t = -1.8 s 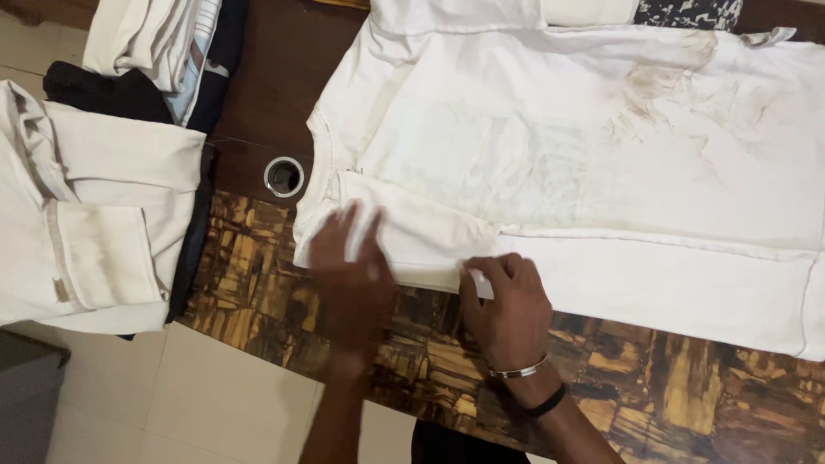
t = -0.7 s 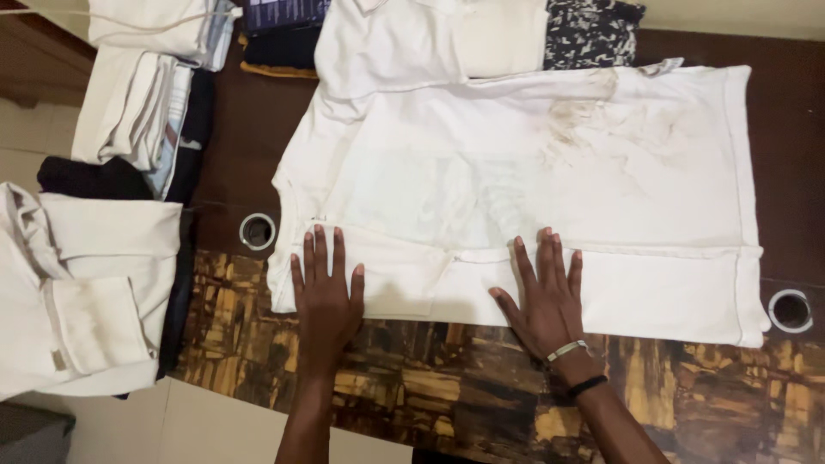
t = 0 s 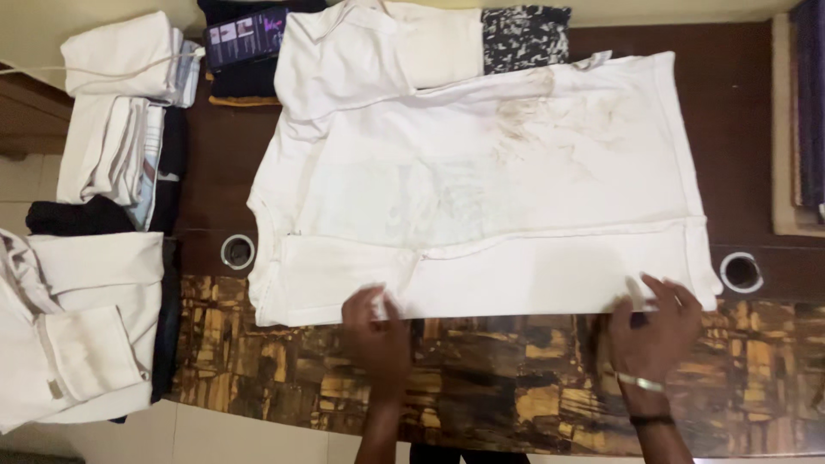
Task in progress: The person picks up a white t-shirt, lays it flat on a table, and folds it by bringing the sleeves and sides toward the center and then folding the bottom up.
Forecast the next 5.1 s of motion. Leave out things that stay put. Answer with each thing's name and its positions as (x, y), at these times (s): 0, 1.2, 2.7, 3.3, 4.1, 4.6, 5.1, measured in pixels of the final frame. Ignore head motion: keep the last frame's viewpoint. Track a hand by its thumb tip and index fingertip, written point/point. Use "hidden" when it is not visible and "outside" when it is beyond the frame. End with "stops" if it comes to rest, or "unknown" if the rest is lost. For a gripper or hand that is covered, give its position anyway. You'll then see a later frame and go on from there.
white stained t-shirt: (477, 196) (470, 190) (472, 260) (479, 267) (479, 267) (476, 259) (477, 255)
left hand: (382, 298)/(377, 287) (330, 307)/(339, 309) (336, 362)/(330, 369) (452, 256)/(440, 217) (491, 217)/(491, 188) (608, 208)/(623, 175) (625, 211)/(640, 174)
right hand: (619, 294)/(642, 273) (640, 296)/(637, 295) (630, 362)/(643, 363) (463, 256)/(473, 215) (537, 197)/(535, 173) (642, 150)/(646, 136) (664, 140)/(676, 127)

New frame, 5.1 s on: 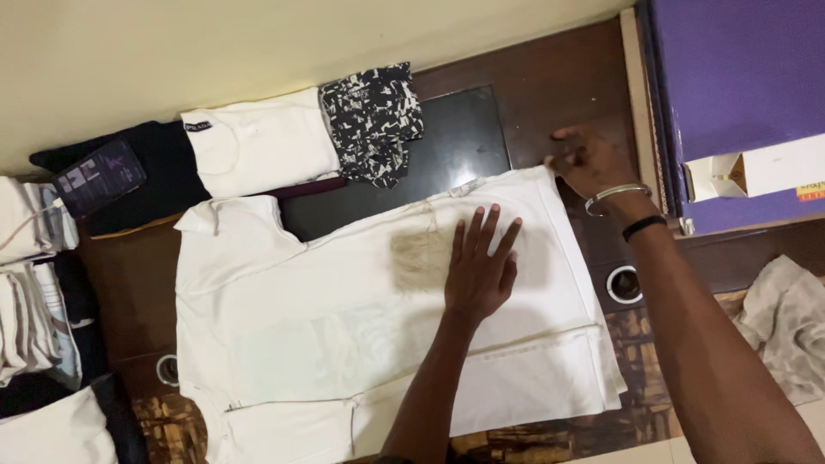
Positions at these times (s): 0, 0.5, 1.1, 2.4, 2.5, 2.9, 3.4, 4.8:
white stained t-shirt: (389, 322) (391, 321) (390, 324) (395, 330) (399, 327) (387, 332) (382, 357) (400, 384)
left hand: (513, 254)/(518, 218) (511, 250)/(503, 211) (494, 250)/(483, 213) (206, 230)/(202, 226) (219, 219)/(214, 221) (189, 229)/(204, 222) (166, 353)/(182, 313) outside/(240, 433)
right hand: (546, 161)/(559, 140) (542, 165)/(562, 163) (482, 215)/(478, 186) (540, 188)/(532, 156) (546, 178)/(545, 154) (540, 186)/(537, 174) (541, 233)/(547, 229) (559, 288)/(568, 287)

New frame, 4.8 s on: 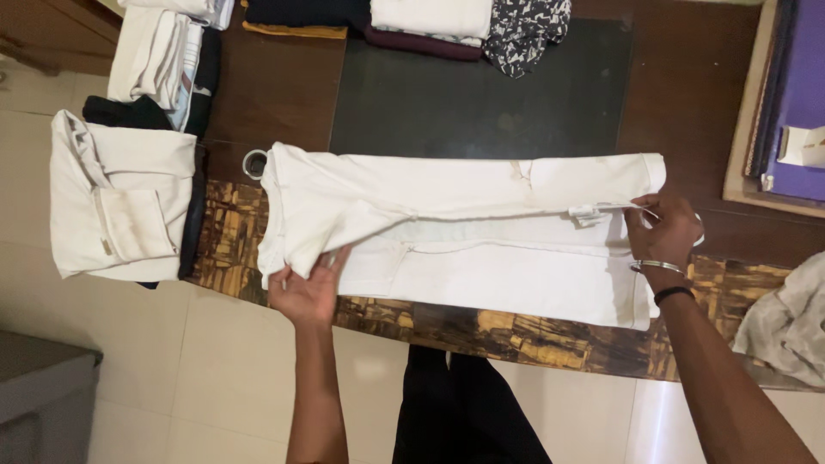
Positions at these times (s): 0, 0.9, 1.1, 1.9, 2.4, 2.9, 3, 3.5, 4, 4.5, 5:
left hand: (283, 265)/(297, 234) (285, 169)/(267, 173) (280, 155)/(271, 161) (345, 182)/(341, 162) (302, 184)/(285, 152) (333, 219)/(299, 194) (333, 220)/(298, 195) (332, 220)/(299, 191) (333, 222)/(303, 187) (405, 188)/(393, 158) (445, 192)/(431, 160)
right hand: (627, 208)/(636, 207) (563, 202)/(559, 184) (627, 179)/(618, 162) (375, 206)/(368, 174) (352, 197)/(338, 172) (308, 196)/(287, 177) (301, 192)/(282, 168) (327, 201)/(312, 164) (407, 206)/(392, 177) (461, 217)/(470, 169) (508, 204)/(520, 164)

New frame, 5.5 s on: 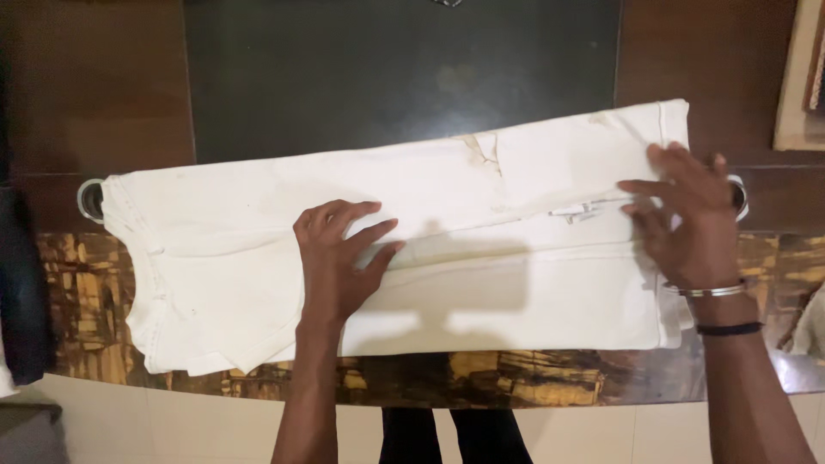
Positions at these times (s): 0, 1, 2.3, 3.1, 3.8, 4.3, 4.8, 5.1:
left hand: (399, 245)/(392, 226) (372, 262)/(381, 260) (413, 193)/(392, 146) (411, 204)/(406, 158) (337, 210)/(335, 185) (301, 276)/(247, 242) (308, 219)/(265, 185) (272, 229)/(208, 205)
right hand: (624, 213)/(623, 189) (679, 244)/(664, 231) (496, 218)/(482, 172) (487, 186)/(518, 134) (574, 168)/(615, 121) (575, 165)/(618, 115) (363, 219)/(315, 194) (320, 228)/(291, 186)

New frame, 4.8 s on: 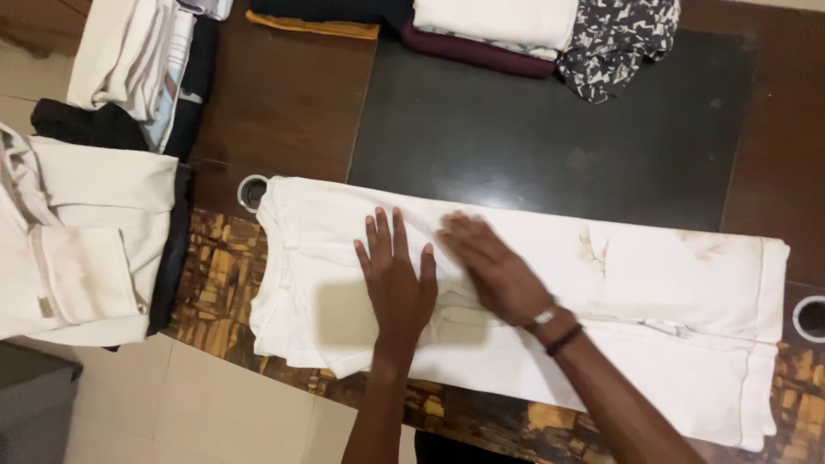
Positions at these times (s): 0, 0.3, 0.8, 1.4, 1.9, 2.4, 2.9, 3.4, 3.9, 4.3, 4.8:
left hand: (428, 248)/(398, 212) (393, 250)/(347, 217) (412, 242)/(385, 205) (340, 225)/(321, 184) (309, 355)/(336, 328) (311, 361)/(327, 346) (318, 223)/(316, 221) (333, 216)/(313, 193) (307, 258)/(299, 231) (337, 266)/(332, 239) (365, 256)/(352, 216)
right hand: (474, 259)/(444, 229) (437, 259)/(423, 217) (431, 259)/(434, 202) unknown

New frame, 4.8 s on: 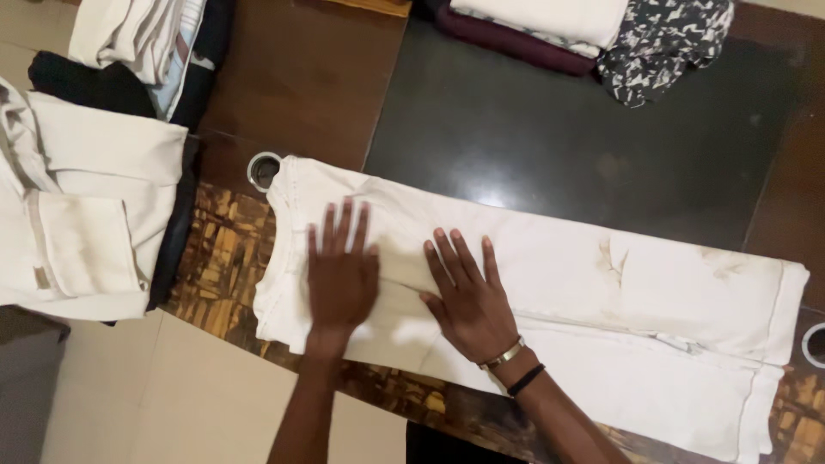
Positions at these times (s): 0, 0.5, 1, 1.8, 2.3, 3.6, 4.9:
white stained t-shirt: (526, 309) (526, 309) (526, 309) (519, 319) (540, 324) (460, 302) (448, 296)
left hand: (376, 251)/(367, 209) (432, 270)/(415, 227) (552, 309)/(554, 268) (730, 462)/(743, 417) outside/(771, 437) (510, 430)/(503, 420) (497, 356)/(476, 307)
right hand: (423, 297)/(433, 245) (489, 325)/(515, 271) (683, 356)/(714, 315) (763, 306)/(773, 295) (757, 291)/(779, 289) (579, 254)/(581, 219) (545, 224)/(550, 215)

